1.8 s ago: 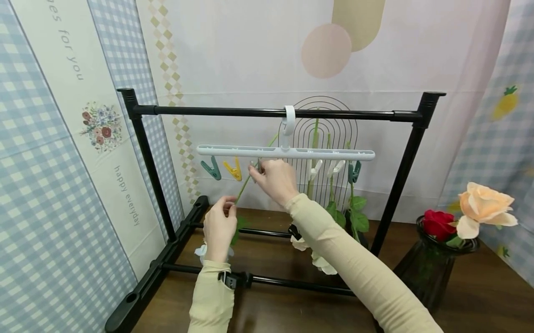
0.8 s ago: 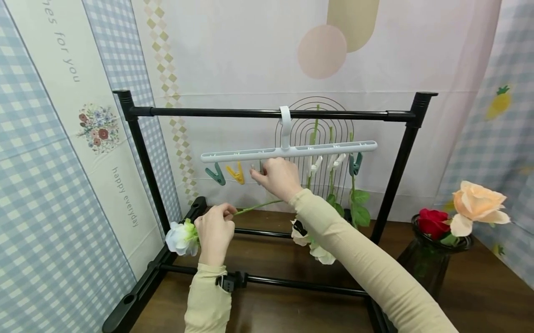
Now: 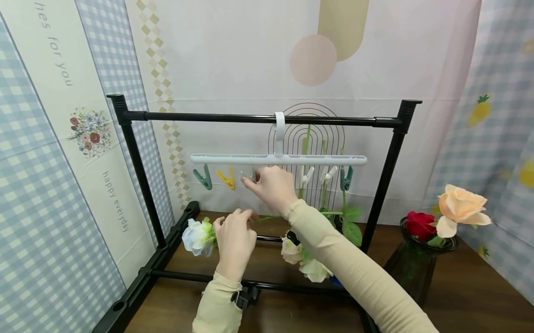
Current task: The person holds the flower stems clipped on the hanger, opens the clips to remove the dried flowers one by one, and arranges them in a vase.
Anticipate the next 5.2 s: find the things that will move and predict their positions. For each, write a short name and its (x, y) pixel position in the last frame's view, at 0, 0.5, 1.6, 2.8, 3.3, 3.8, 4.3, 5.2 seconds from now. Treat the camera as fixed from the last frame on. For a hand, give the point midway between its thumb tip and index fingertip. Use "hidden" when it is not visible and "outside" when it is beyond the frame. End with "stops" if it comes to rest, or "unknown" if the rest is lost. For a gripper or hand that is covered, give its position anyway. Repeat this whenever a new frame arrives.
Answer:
pale blue rose: (200, 237) (204, 235) (221, 232) (257, 195) (310, 149) (377, 91) (419, 72) (425, 121)
pale blue clip hanger: (279, 159) (265, 159) stops
gray clip: (251, 176) (238, 175) stops
left hand: (253, 224) (257, 225) (274, 232) (316, 241) (332, 245) (359, 246) (389, 243) (407, 258)
right hand: (252, 184) (260, 204) (285, 229) (318, 221) (358, 200) (407, 167) (432, 158) (426, 197)

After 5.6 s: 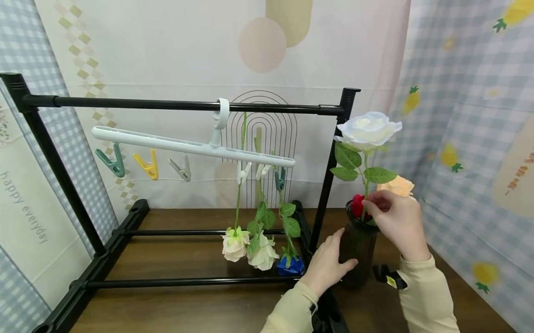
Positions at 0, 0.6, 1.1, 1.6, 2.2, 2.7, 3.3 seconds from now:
pale blue rose: (367, 135) (370, 154) (392, 204) (376, 198) stops
left hand: (352, 243) (350, 243) (348, 242) (348, 243) (337, 238) (290, 210) (239, 196)
right hand: (366, 200) (366, 211) (398, 230) (361, 232) (334, 236) (320, 238) (298, 255)

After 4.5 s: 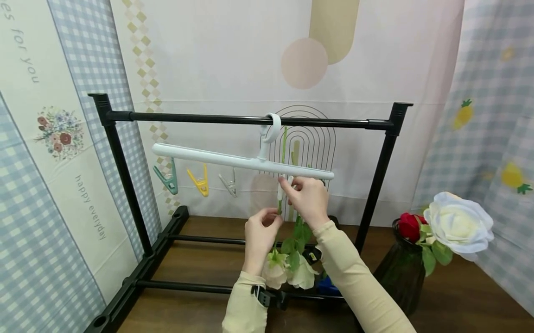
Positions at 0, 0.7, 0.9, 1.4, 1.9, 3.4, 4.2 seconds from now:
pale peach rose with bare stem: (275, 268) (223, 262) (209, 257) (190, 248) (170, 245) (215, 228) (229, 233)
pale blue clip hanger: (257, 164) (252, 162) (254, 162) (266, 161) (274, 160) (278, 162) (278, 162)
white clip: (284, 187) (273, 186) (274, 186) (285, 184) (292, 183) (299, 185) (299, 185)
left hand: (283, 213) (266, 209) (255, 209) (239, 211) (229, 224) (274, 234) (293, 249)
right hand: (286, 187) (280, 187) (281, 186) (289, 184) (296, 183) (294, 226) (298, 254)

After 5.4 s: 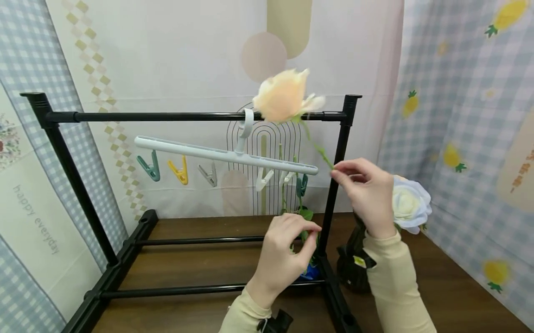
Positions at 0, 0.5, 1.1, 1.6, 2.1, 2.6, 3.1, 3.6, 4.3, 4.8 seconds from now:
pale peach rose with bare stem: (285, 97) (348, 44) (361, 73) (364, 102) (387, 122) (382, 145) (373, 158) (377, 182) (387, 189) (387, 189)
left hand: (319, 231) (331, 237) (357, 236) (360, 237) (362, 239) (360, 238) (360, 238) (360, 239) (347, 230) (312, 207)
right hand: (333, 170) (359, 145) (361, 160) (365, 179) (371, 192) (367, 207) (367, 213) (377, 215) (361, 223) (352, 228)

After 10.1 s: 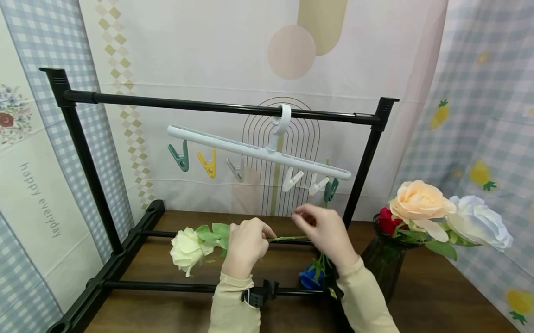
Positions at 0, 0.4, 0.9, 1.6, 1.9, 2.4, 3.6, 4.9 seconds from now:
cream rose with leaves: (190, 249) (205, 241) (214, 233) (237, 208) (259, 185) (307, 139) (359, 93) (392, 138)
left hand: (270, 239) (283, 241) (290, 243) (324, 223) (347, 224) (357, 229) (361, 239) (386, 257)
right hand: (296, 215) (292, 244) (295, 244) (316, 233) (331, 227) (358, 211) (379, 183) (390, 215)

